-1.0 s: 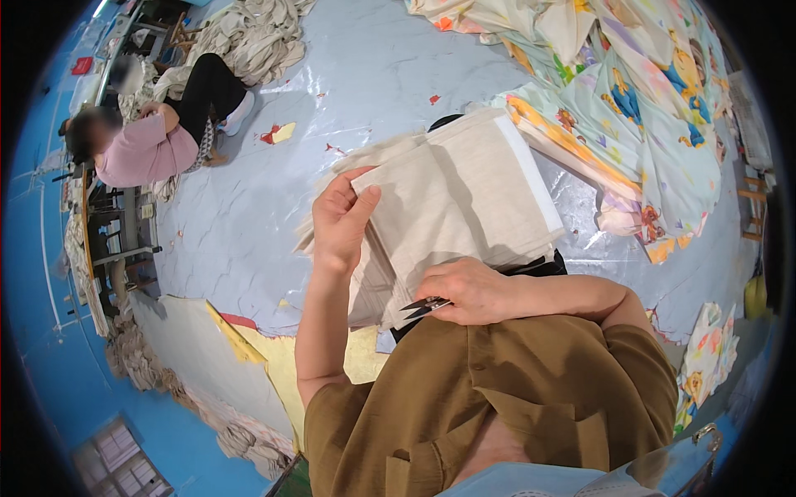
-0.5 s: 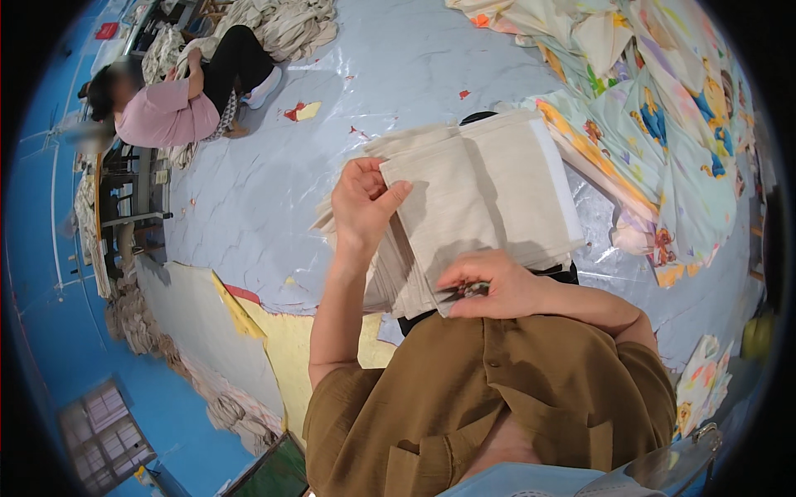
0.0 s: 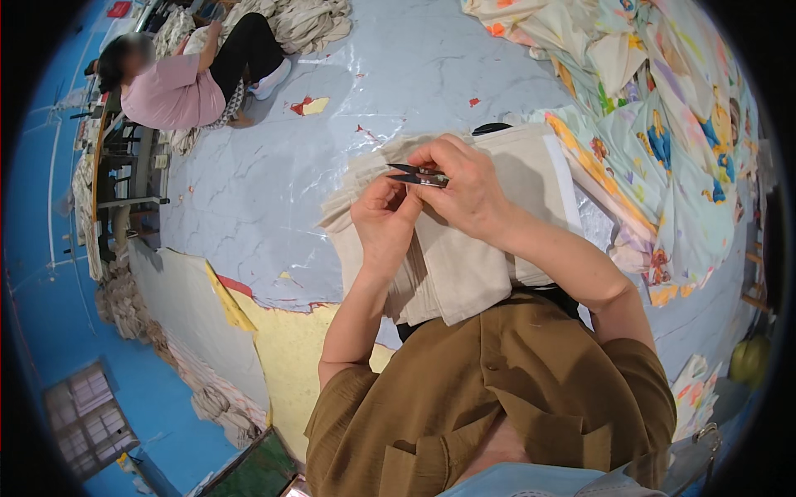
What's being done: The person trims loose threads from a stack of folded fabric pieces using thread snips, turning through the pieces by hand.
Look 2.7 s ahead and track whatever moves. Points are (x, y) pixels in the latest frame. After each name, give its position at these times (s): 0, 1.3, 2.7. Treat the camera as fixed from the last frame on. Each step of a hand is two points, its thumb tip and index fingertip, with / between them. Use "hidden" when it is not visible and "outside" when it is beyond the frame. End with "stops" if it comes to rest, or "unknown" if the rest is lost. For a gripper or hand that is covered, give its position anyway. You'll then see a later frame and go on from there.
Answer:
black metal thread snips: (420, 175) (435, 168) (488, 173)
right hand: (419, 182)/(424, 166) (427, 174)/(434, 159) (466, 180)/(472, 156)

